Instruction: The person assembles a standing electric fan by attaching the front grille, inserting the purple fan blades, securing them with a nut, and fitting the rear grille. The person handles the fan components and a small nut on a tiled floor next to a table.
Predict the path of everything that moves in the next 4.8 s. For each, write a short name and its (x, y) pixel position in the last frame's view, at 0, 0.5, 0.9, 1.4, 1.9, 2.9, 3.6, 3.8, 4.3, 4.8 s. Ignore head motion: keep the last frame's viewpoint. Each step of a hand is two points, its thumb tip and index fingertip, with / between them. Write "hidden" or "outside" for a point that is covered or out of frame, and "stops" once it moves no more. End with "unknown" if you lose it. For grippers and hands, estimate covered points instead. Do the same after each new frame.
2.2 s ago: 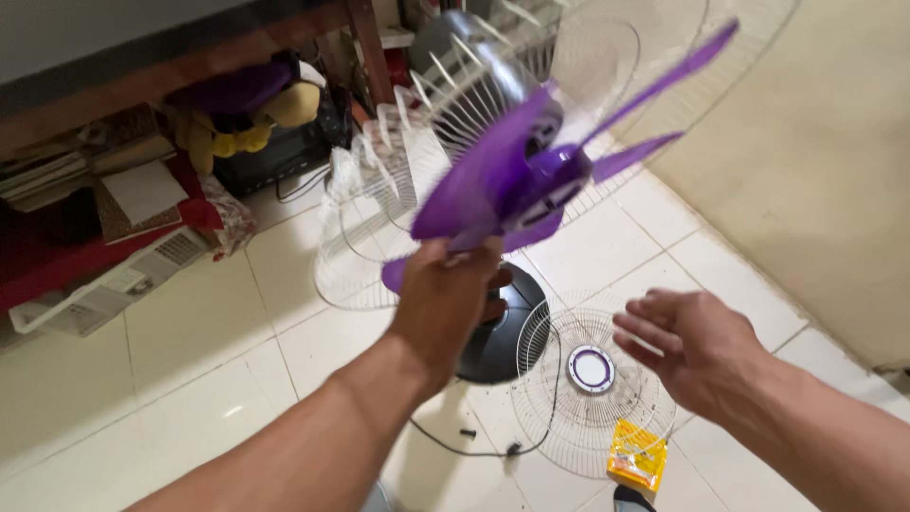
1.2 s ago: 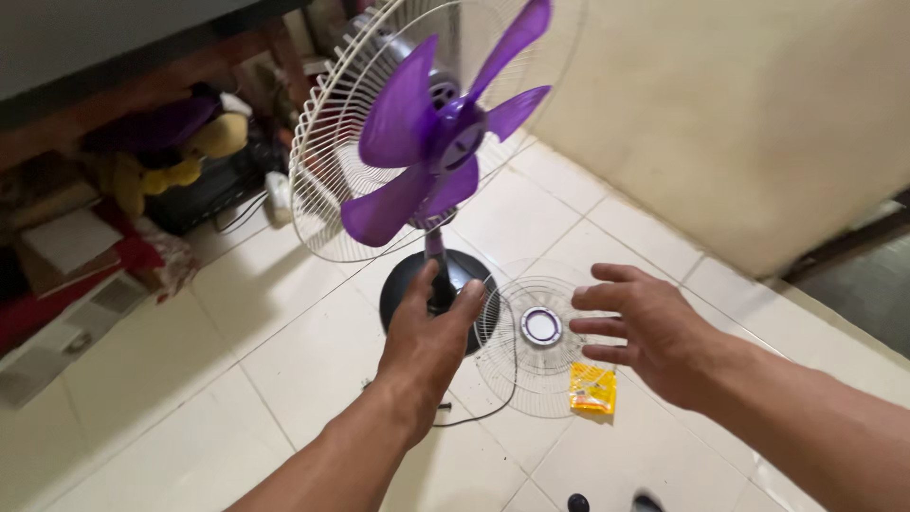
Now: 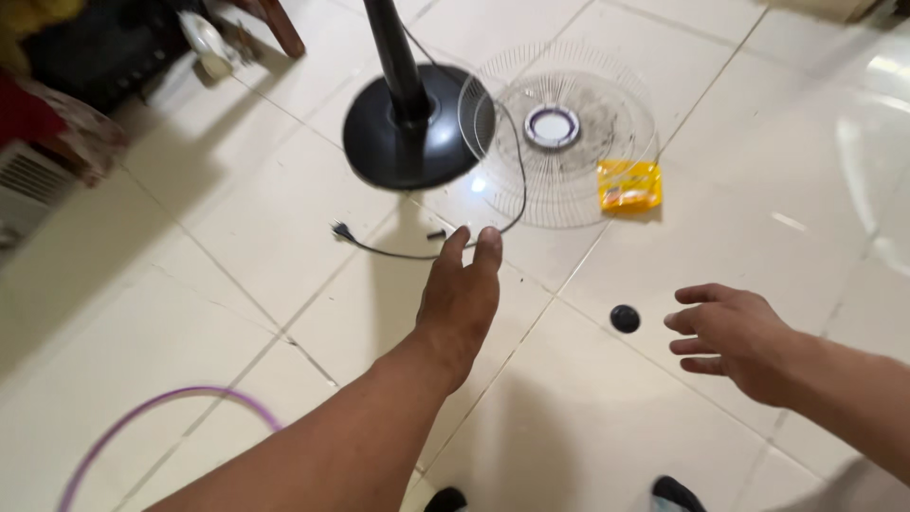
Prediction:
black blade nut: (624, 319) (586, 296) (563, 313) outside hidden hidden hidden hidden hidden hidden
left hand: (492, 230)/(465, 233) (465, 284)/(446, 280) (460, 284)/(442, 281) outside unknown
right hand: (677, 322)/(679, 304) (583, 311)/(606, 303) (558, 307)/(572, 307) outside unknown

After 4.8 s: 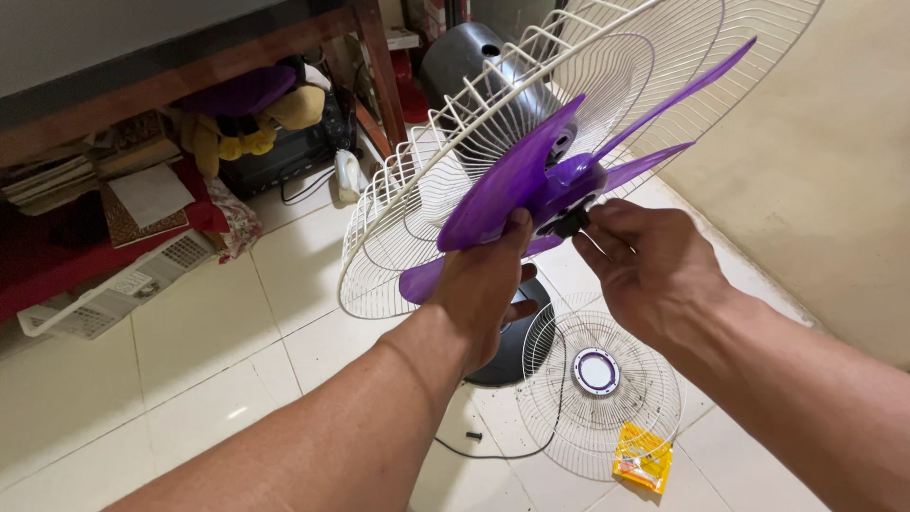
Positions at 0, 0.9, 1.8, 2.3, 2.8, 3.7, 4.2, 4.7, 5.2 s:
left hand: (524, 211)/(524, 217) (520, 206)/(537, 214) (481, 266)/(435, 236) (507, 236)/(481, 204) (497, 219)/(483, 204) (496, 221)/(482, 207) (497, 217)/(483, 203) (483, 222)/(472, 208) (471, 229)/(463, 224)
right hand: (610, 214)/(608, 205) (600, 217)/(586, 216) (599, 214)/(564, 225) (593, 212)/(564, 213) (587, 218)/(570, 223) (597, 213)/(578, 219) (597, 208)/(573, 219) (582, 210)/(555, 213) (583, 211)/(560, 216)

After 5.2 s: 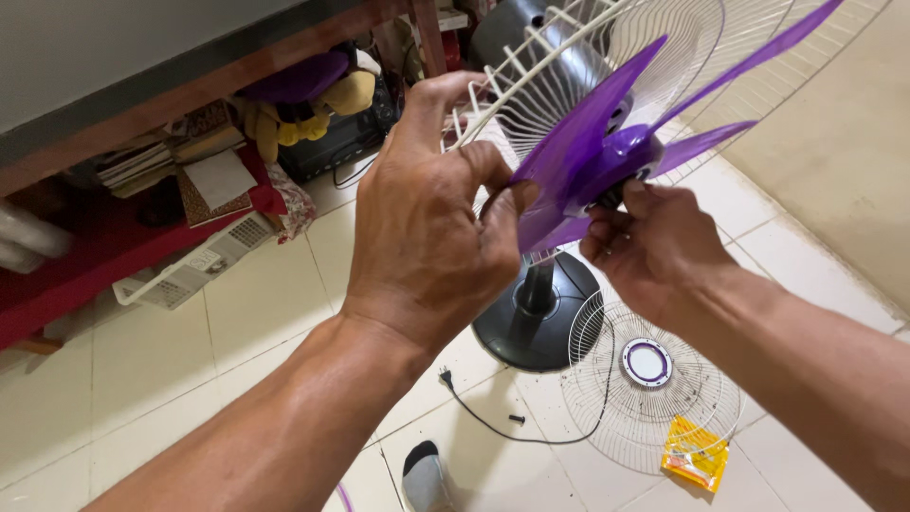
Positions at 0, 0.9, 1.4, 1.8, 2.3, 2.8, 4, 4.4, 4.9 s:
black blade nut: (613, 196) (618, 202) (617, 209) (613, 203) (607, 201) (612, 195) (607, 148) stops
purple fan blades: (620, 159) (619, 172) (619, 176) (616, 172) (609, 171) (613, 164) (588, 129) stops
left hand: (523, 197)/(514, 191) (520, 197)/(506, 199) (524, 203)/(505, 214) (521, 202)/(507, 201) (511, 198)/(503, 203) (513, 201)/(502, 205) outside/(462, 458) outside outside
right hand: (637, 187)/(613, 192) (633, 199)/(612, 203) (643, 201)/(627, 208) (638, 193)/(620, 199) (629, 195)/(607, 195) (632, 182)/(637, 191) (757, 505)/(745, 448) outside/(667, 466) (553, 466)/(553, 448)

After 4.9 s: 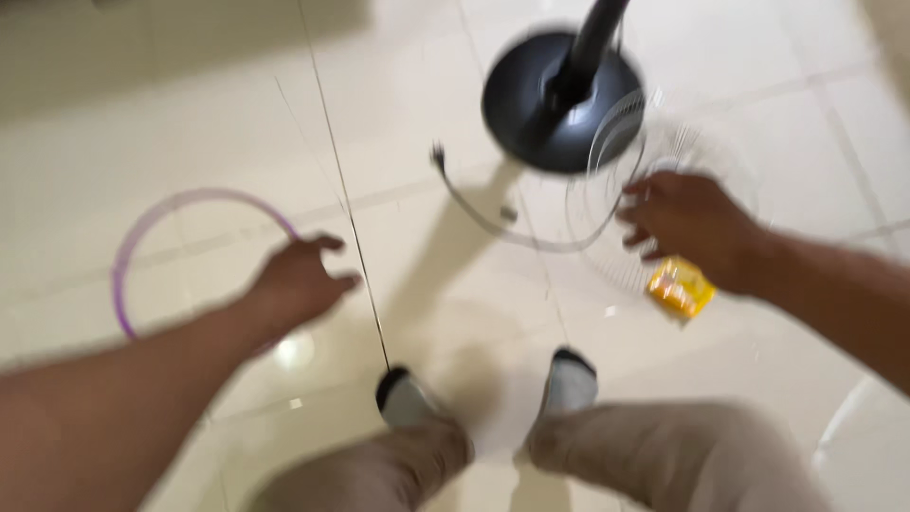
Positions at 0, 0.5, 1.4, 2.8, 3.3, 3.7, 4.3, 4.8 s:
purple grille rim ring: (210, 277) (245, 268) outside hidden hidden hidden hidden hidden
left hand: (358, 282)/(337, 247) (328, 307)/(323, 295) outside unknown
right hand: (620, 212)/(620, 200) (523, 234)/(526, 226) unknown

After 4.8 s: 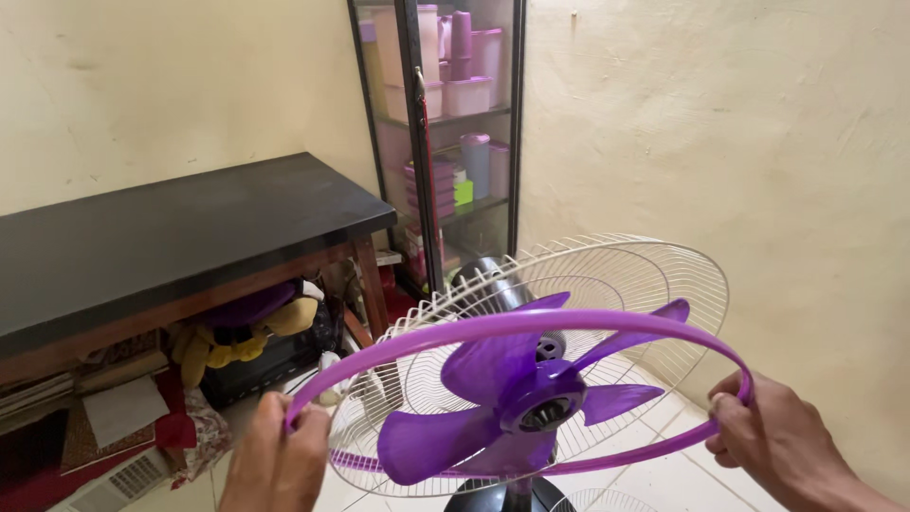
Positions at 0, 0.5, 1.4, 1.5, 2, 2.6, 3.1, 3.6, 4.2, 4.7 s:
purple grille rim ring: (519, 395) (540, 411) (529, 398) (529, 395) (531, 391) (527, 405) (532, 395) (537, 365) (531, 370) (537, 379)
left hand: (323, 416)/(319, 420) (318, 454)/(307, 445) (317, 425)/(320, 415) (318, 422)/(321, 412) (319, 417)/(326, 409) (316, 424)/(317, 413) (319, 423)/(323, 414) (384, 320)/(386, 291) (545, 259)/(532, 242) (500, 304)/(491, 271)
right hand: (722, 398)/(720, 406) (726, 376)/(719, 373) (716, 394)/(718, 397) (713, 391)/(715, 395) (715, 386)/(716, 394) (716, 397)/(719, 405) (716, 380)/(721, 394) (689, 320)/(713, 335) (652, 280)/(701, 320) (683, 313)/(707, 307)

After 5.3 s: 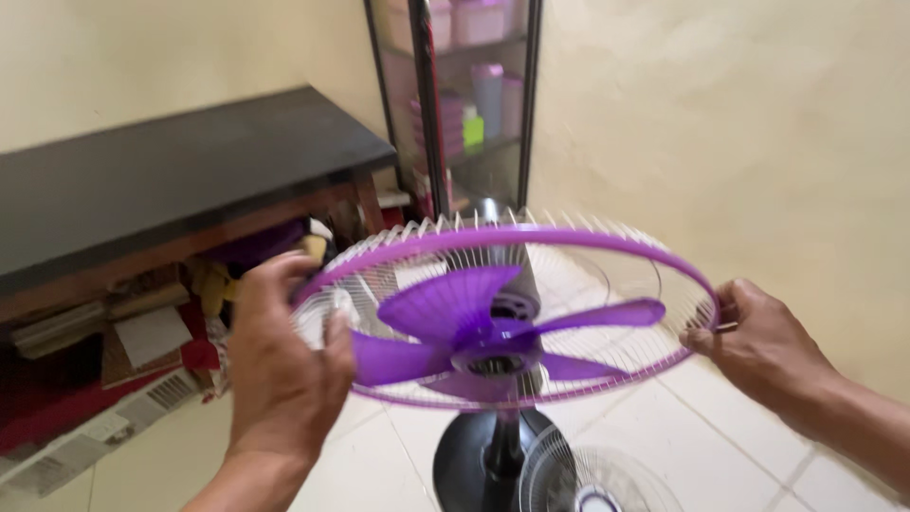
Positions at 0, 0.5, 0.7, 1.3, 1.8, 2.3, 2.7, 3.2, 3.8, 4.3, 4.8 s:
purple grille rim ring: (503, 317) (515, 319) (515, 242) (498, 254) (497, 277) (510, 316) (526, 323) (526, 323) (526, 323) hidden hidden
white wire front grille: (597, 484) (597, 484) (597, 484) (597, 484) (597, 484) (597, 484) (597, 484) (597, 484) (597, 484) (597, 484) outside
left hand: (337, 308)/(308, 271) (363, 399)/(343, 381) (399, 388)/(392, 381) (440, 389)/(433, 394) (355, 396)/(333, 393) (306, 354)/(295, 359) (360, 428)/(289, 421) outside outside outside outside
right hand: (679, 324)/(705, 321) (666, 385)/(667, 380) (622, 382)/(628, 384) (590, 372)/(591, 376) (629, 373)/(637, 372) (685, 444)/(689, 442) (731, 502)/(736, 494) outside outside outside outside

